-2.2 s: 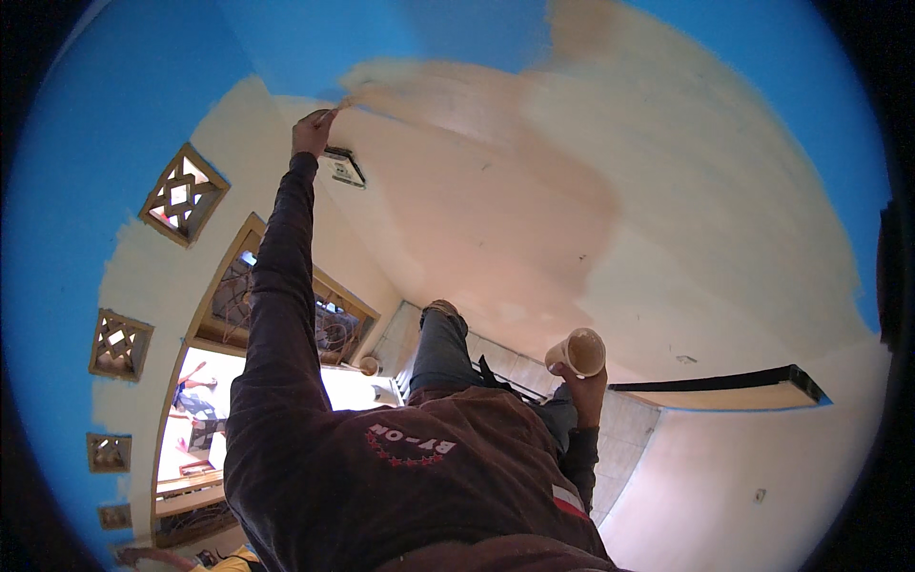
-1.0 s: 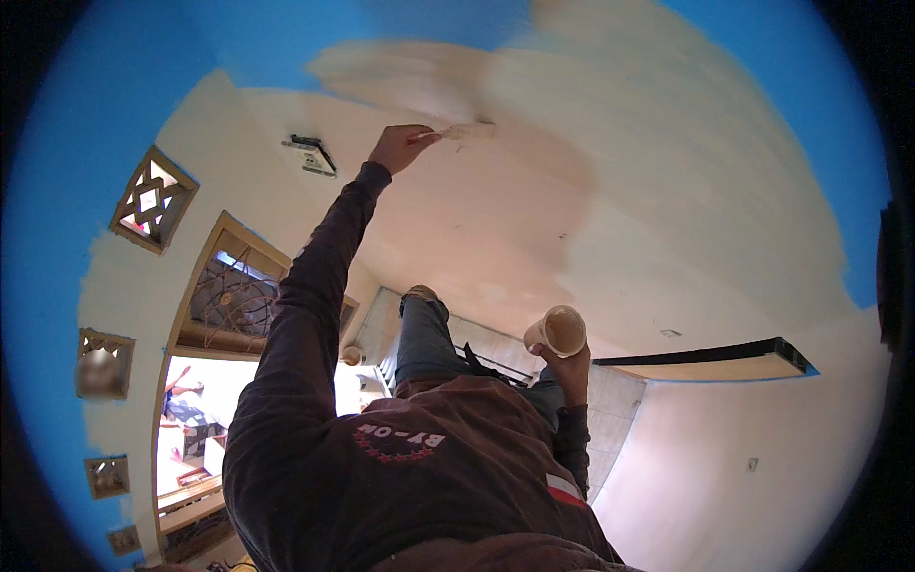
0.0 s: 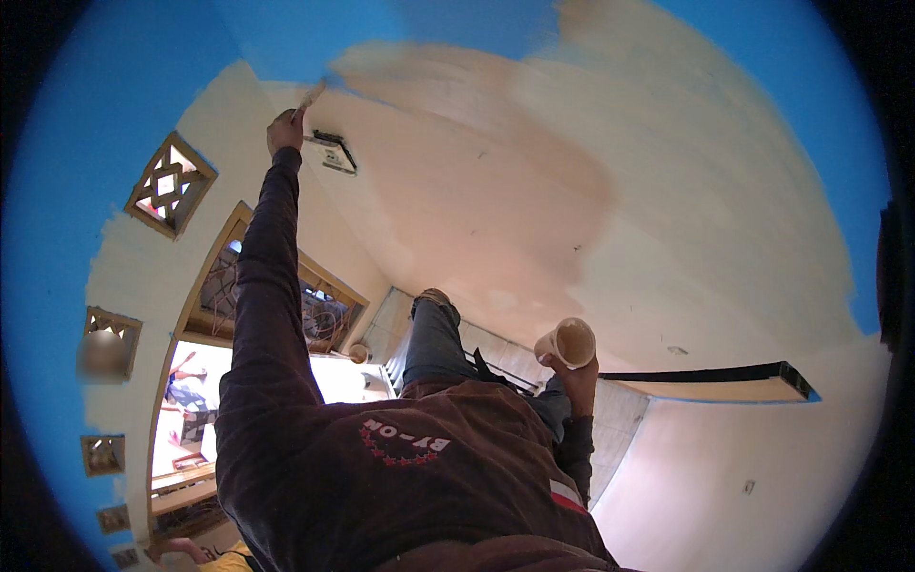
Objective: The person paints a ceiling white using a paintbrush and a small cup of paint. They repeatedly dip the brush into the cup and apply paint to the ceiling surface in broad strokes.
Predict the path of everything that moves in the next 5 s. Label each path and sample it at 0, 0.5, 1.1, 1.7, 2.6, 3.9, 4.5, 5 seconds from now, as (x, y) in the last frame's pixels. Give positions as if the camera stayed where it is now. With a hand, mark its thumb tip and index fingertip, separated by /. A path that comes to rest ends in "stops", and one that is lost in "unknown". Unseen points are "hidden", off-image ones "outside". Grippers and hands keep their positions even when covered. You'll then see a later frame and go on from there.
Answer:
paintbrush: (310, 97) (371, 110) (438, 178) (410, 97) (334, 84) (355, 81) (334, 98) (418, 118)
left hand: (306, 107)/(298, 112) (375, 127)/(369, 133) (421, 191)/(413, 190) (388, 104)/(387, 103) (323, 92)/(316, 92) (334, 89)/(332, 88) (330, 111)/(327, 111) (421, 142)/(417, 141)
right hand: (549, 357)/(570, 337) (547, 358)/(568, 336) (545, 342)/(571, 318) (537, 346)/(562, 321) stops

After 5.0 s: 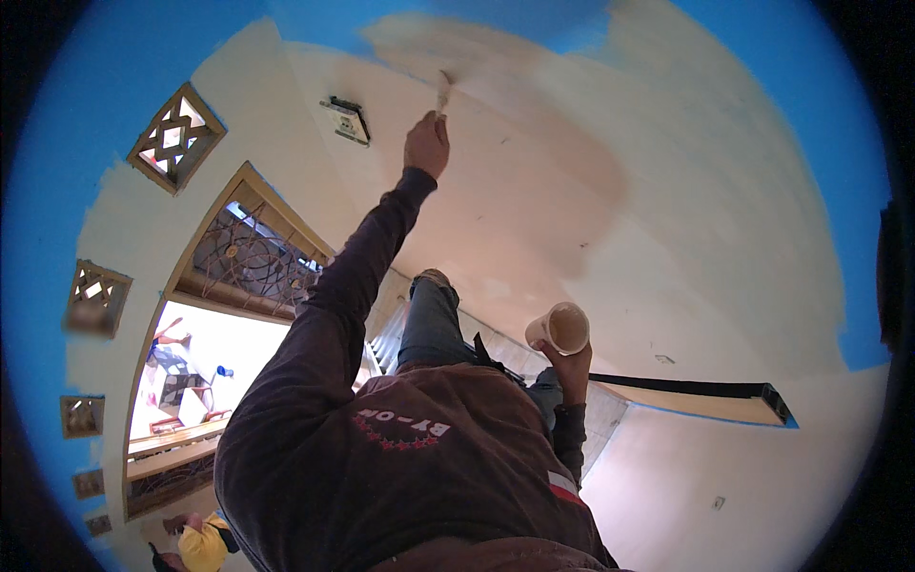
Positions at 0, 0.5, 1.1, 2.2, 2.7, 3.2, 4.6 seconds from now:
paintbrush: (443, 96) (470, 114) (359, 56) (452, 107) (494, 151) (419, 101) (480, 131)
left hand: (444, 120)/(439, 118) (448, 121)/(441, 118) (349, 64)/(344, 64) (457, 132)/(449, 131) (480, 163)/(472, 158) (405, 114)/(398, 111) (463, 143)/(457, 137)

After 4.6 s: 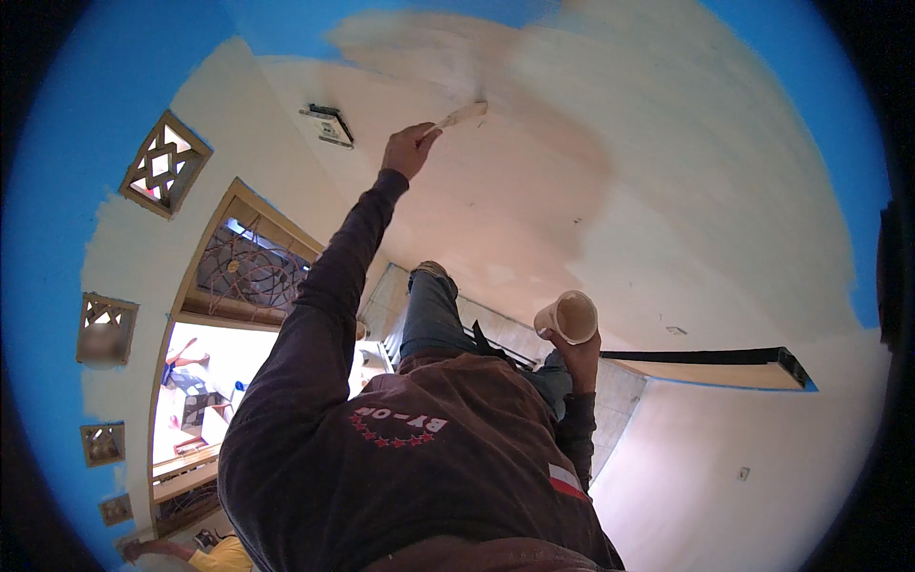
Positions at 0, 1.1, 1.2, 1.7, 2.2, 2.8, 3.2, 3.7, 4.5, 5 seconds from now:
paintbrush: (455, 119) (441, 115) (453, 118) (432, 125) (468, 134) (426, 113) (388, 99) (330, 98) (468, 159) (478, 198)
small plastic paint cup: (569, 317) (562, 317) (563, 318) (563, 322) (562, 322) (566, 322) (566, 320) (562, 319) (564, 316) (560, 283)
left hand: (438, 133)/(433, 127) (446, 139)/(443, 137) (456, 141)/(455, 140) (436, 149)/(437, 147) (460, 159)/(457, 153) (412, 125)/(406, 122) (374, 112)/(368, 110) (335, 113)/(332, 116) (451, 174)/(447, 174) (453, 210)/(446, 207)
right hand: (546, 331)/(572, 309) (540, 332)/(565, 308) (540, 332)/(565, 309) (541, 334)/(566, 313) (541, 335)/(563, 314) (542, 335)/(566, 313) (544, 332)/(567, 311) (540, 333)/(563, 311) (542, 329)/(566, 307) (537, 298)/(568, 268)

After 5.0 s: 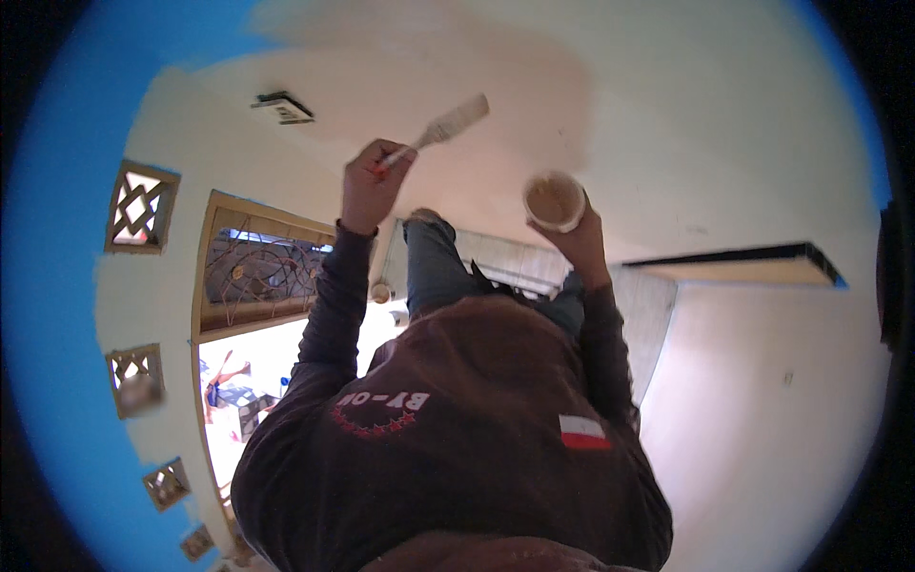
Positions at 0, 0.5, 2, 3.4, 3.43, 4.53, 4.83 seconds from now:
paintbrush: (436, 133) (495, 171) (384, 81) (382, 72) (389, 71) (391, 64) (358, 63)
small plastic paint cup: (553, 202) (539, 197) (572, 243) (565, 244) (567, 245) stops
left hand: (411, 153)/(406, 152) (462, 173)/(457, 167) (368, 102)/(362, 103) (395, 98)/(387, 95) (404, 98)/(396, 95) (372, 75)/(368, 79) (342, 78)/(338, 80)
right hand: (531, 223)/(559, 184) (522, 220)/(549, 176) (549, 260)/(579, 230) (545, 263)/(574, 234) (545, 263)/(575, 234) stops

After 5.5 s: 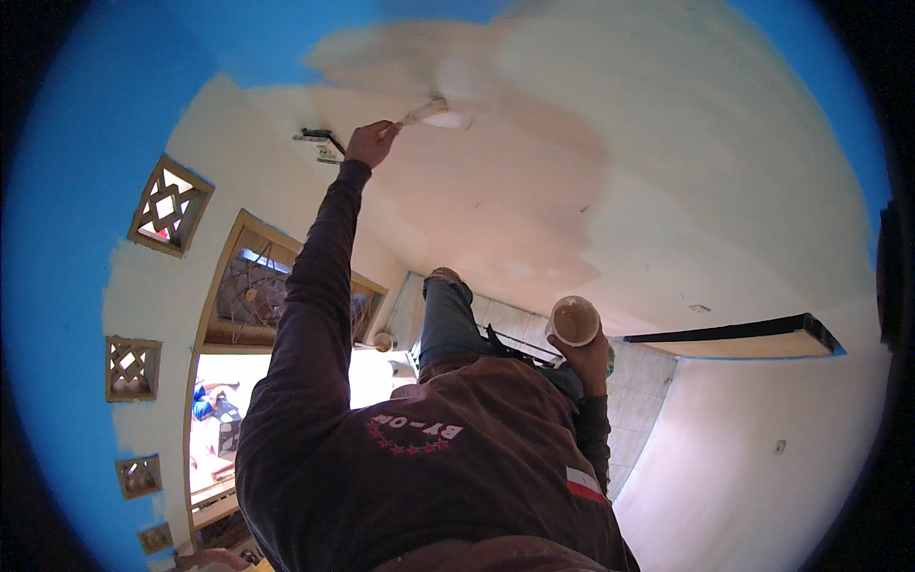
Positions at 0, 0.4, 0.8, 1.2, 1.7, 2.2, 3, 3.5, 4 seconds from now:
paintbrush: (416, 116) (338, 103) (295, 108) (360, 97) (429, 137) (354, 107) (433, 202) (430, 225) (474, 266)
left hand: (399, 126)/(394, 127) (329, 117)/(323, 124) (302, 120)/(302, 128) (367, 111)/(366, 119) (417, 150)/(414, 151) (343, 120)/(340, 122) (425, 225)/(430, 227) (424, 246)/(429, 258) (467, 286)/(464, 294)

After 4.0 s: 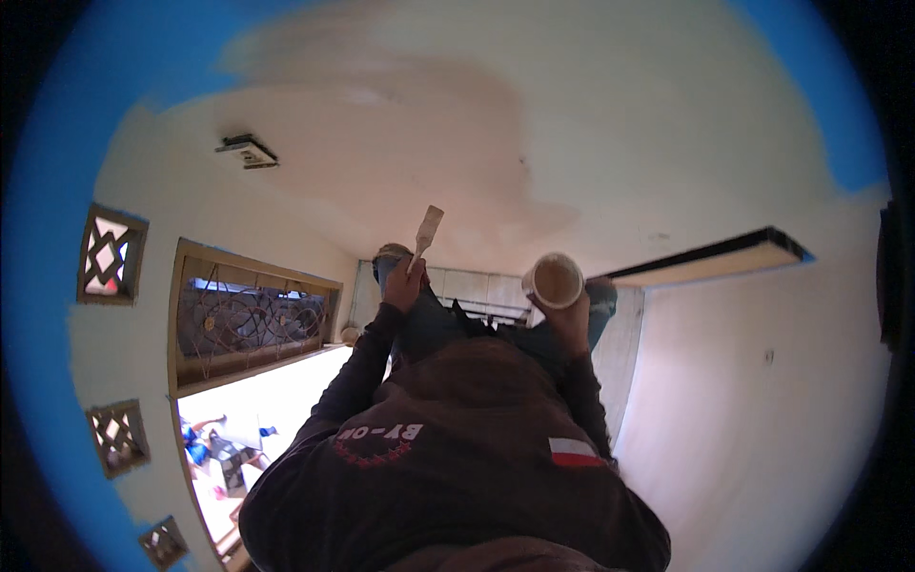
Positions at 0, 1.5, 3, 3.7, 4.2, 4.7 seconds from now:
paintbrush: (423, 239) (533, 310) (492, 252) (368, 133) (425, 6) (301, 7)
small plastic paint cup: (553, 282) (610, 313) (588, 278) (548, 251) stops
left hand: (421, 260)/(420, 270) (515, 342)/(517, 323) (471, 268)/(471, 282) (357, 159)/(356, 162) (402, 17)/(388, 22) (285, 14)/(279, 23)
right hand: (531, 295)/(555, 269) (587, 316)/(615, 304) (562, 296)/(590, 265) (532, 270)/(552, 237) stops

